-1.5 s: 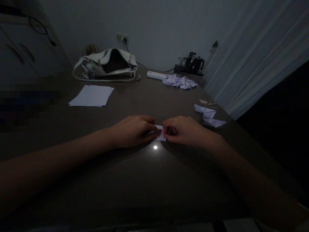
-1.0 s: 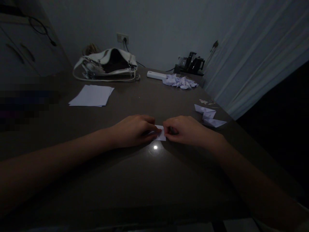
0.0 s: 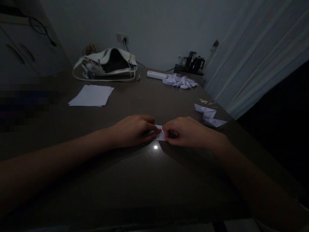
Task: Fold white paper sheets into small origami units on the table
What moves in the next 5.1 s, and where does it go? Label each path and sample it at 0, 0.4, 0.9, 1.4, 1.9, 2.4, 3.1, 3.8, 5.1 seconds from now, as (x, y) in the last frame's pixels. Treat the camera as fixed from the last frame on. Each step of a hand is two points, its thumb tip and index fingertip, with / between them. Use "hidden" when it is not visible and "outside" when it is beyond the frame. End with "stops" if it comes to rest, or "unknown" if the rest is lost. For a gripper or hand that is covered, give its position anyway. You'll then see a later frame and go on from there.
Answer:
small folded white paper: (160, 133) (159, 133) (159, 133) (159, 133) (160, 133) (160, 133) (164, 139) (165, 140) (157, 127)
left hand: (156, 135)/(158, 135) (154, 135)/(157, 135) (155, 135)/(156, 135) (155, 135)/(157, 135) (155, 136)/(158, 135) (156, 136)/(156, 135) (156, 138)/(165, 137) (158, 144)/(161, 142) (153, 126)/(151, 127)
right hand: (169, 139)/(169, 140) (169, 143)/(168, 143) (165, 136)/(163, 134) (168, 139)/(167, 139) (167, 131)/(167, 131) (167, 125)/(167, 125) (166, 125)/(163, 124) (166, 126)/(161, 126) (166, 127)/(160, 124)

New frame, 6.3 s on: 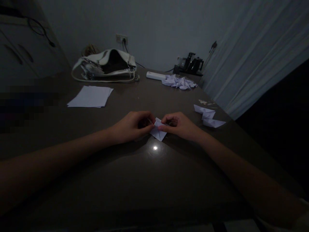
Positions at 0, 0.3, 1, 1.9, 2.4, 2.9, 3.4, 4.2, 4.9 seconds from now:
small folded white paper: (158, 130) (158, 131) (160, 125) (160, 123) (162, 126) (165, 126) (164, 125) (164, 125) (160, 123)
left hand: (156, 127)/(154, 126) (156, 128)/(155, 125) (158, 127)/(156, 124) (156, 119)/(152, 126) (157, 123)/(152, 129) (159, 125)/(154, 133) (161, 128)/(158, 130) (159, 128)/(157, 131) (157, 126)/(150, 131)
right hand: (157, 129)/(160, 129) (158, 129)/(156, 121) (158, 124)/(157, 120) (159, 121)/(158, 121) (157, 125)/(158, 118) (158, 121)/(164, 121) (158, 121)/(167, 118) (158, 122)/(166, 114) (161, 120)/(161, 121)

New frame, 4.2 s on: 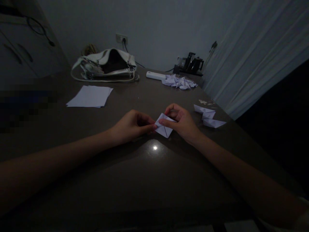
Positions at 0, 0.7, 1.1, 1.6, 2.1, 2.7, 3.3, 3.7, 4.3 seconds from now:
small folded white paper: (164, 125) (159, 124) (158, 123) (159, 124) (157, 127) (155, 125) (157, 126) (160, 120) (163, 122)
left hand: (159, 128)/(157, 131) (157, 126)/(150, 132) (157, 125)/(150, 130) (158, 126)/(152, 131) (160, 127)/(156, 131) (158, 125)/(158, 127) (160, 125)/(155, 130) (157, 121)/(149, 130) (158, 124)/(157, 121)
right hand: (158, 122)/(166, 115) (161, 120)/(161, 121) (162, 117)/(164, 122) (161, 118)/(163, 122) (158, 121)/(161, 125) (161, 119)/(162, 124) (158, 124)/(160, 128) (160, 117)/(167, 124) (158, 123)/(159, 126)

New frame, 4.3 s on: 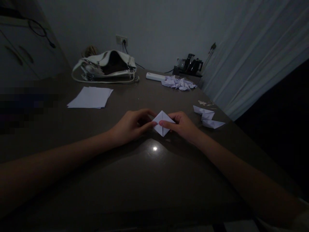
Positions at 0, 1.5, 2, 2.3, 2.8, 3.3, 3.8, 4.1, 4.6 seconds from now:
small folded white paper: (163, 123) (158, 121) (157, 120) (157, 120) (157, 121) (158, 122) (157, 125) (158, 125) (159, 121)
left hand: (158, 125)/(157, 122) (157, 127)/(161, 113) (156, 125)/(160, 119) (157, 125)/(160, 124) (158, 122)/(161, 127) (158, 123)/(161, 131) (158, 124)/(159, 134) (158, 123)/(159, 134) (158, 122)/(159, 132)
right hand: (158, 123)/(159, 127) (157, 126)/(158, 126) (158, 123)/(156, 117) (158, 121)/(156, 118) (161, 116)/(158, 118) (162, 116)/(158, 117) (161, 118)/(157, 119) (162, 117)/(158, 118) (164, 115)/(160, 116)

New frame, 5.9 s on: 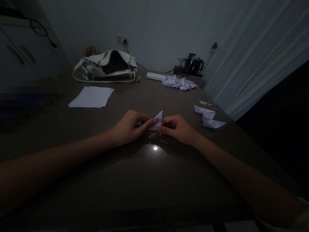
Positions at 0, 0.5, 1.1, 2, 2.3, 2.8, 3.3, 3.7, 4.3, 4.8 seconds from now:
small folded white paper: (156, 122) (151, 130) (153, 128) (157, 119) (159, 115) (159, 118) stops
left hand: (157, 122)/(152, 132) (158, 123)/(149, 136) (154, 112)/(145, 130) (156, 118)/(151, 134) (159, 124)/(157, 135) (158, 127)/(152, 140) (160, 127)/(154, 138) (160, 121)/(160, 120) (159, 122)/(163, 121) (160, 123)/(163, 121)
right hand: (155, 130)/(159, 134) (154, 135)/(161, 139) (155, 127)/(160, 132) (159, 120)/(163, 126) (161, 118)/(166, 124) (159, 120)/(165, 127) (160, 116)/(163, 124) (160, 117)/(163, 125) stops

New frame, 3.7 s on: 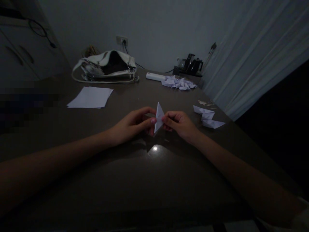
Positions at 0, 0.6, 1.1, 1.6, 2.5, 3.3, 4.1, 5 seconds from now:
small folded white paper: (159, 118) (159, 118) (159, 119) (155, 125) (152, 128) (156, 126) (155, 127) (155, 123)
left hand: (160, 121)/(160, 121) (159, 122)/(162, 121) (159, 123)/(163, 122) (159, 127)/(166, 121) (157, 129)/(159, 124) (157, 127)/(162, 123) (155, 122)/(155, 124) (153, 116)/(154, 116)
right hand: (160, 117)/(163, 125) (163, 116)/(164, 125) (162, 117)/(165, 126) (157, 125)/(161, 132) (150, 139)/(157, 127) (158, 127)/(158, 116) (156, 125)/(158, 119) (150, 131)/(158, 128)

